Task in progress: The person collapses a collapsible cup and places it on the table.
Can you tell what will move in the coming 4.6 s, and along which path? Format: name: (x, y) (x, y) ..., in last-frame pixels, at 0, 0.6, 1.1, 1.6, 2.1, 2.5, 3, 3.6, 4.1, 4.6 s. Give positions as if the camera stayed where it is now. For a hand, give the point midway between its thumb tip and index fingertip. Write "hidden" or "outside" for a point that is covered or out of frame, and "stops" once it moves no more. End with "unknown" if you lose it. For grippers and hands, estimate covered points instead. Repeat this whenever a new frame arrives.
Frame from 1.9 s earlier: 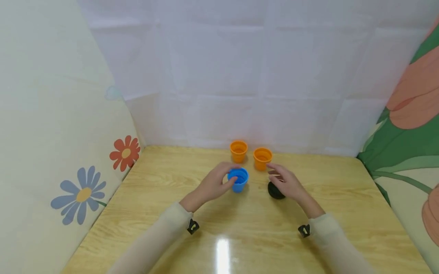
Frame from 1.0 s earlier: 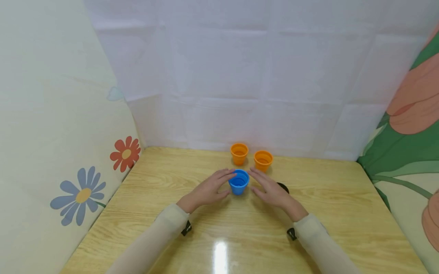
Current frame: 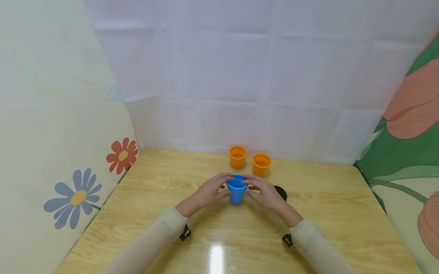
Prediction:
blue collapsible cup: (237, 189) (245, 199) (249, 207) (250, 213) (250, 215) (251, 214) (253, 209) (249, 205) (255, 212) (252, 208)
left hand: (219, 184) (228, 188) (232, 192) (232, 198) (232, 201) (232, 201) (232, 201) (230, 196) (233, 201) (231, 200)
right hand: (229, 187) (237, 189) (241, 194) (240, 199) (240, 204) (241, 203) (242, 200) stops

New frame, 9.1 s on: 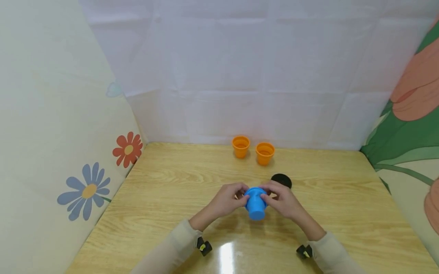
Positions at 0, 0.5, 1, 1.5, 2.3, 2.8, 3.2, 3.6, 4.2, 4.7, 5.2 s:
blue collapsible cup: (256, 203) (256, 199) (256, 197) (254, 199) (254, 204) (254, 203) (255, 201) (254, 197) (252, 200) (251, 192) (251, 197)

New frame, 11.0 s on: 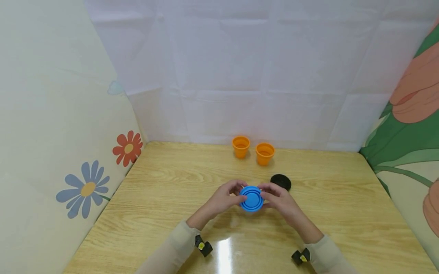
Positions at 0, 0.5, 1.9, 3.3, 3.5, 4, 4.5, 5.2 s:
blue collapsible cup: (252, 199) (252, 193) (257, 197) (249, 186) (246, 184) (236, 182) (224, 180) (212, 178)
left hand: (234, 191) (233, 191) (239, 206) (225, 178) (223, 178) (214, 177) (203, 175) (191, 173)
right hand: (245, 188) (247, 186) (248, 187) (243, 177) (240, 176) (229, 175) (218, 173) (205, 172)

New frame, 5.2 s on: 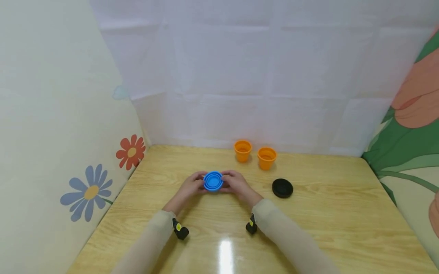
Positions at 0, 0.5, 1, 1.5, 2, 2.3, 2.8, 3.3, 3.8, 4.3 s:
orange collapsible cup: (267, 158) (267, 158) (267, 158) (267, 158) (267, 158) (267, 158) (266, 158) (265, 158) (259, 165) (254, 172)
left hand: (193, 177) (186, 175) (186, 173) (211, 157) (234, 150) (243, 149) (246, 152) (245, 153) (241, 158) (237, 163)
right hand: (207, 175) (200, 176) (202, 173) (220, 155) (238, 144) (246, 146) (255, 151) (253, 154) (248, 159) (245, 164)

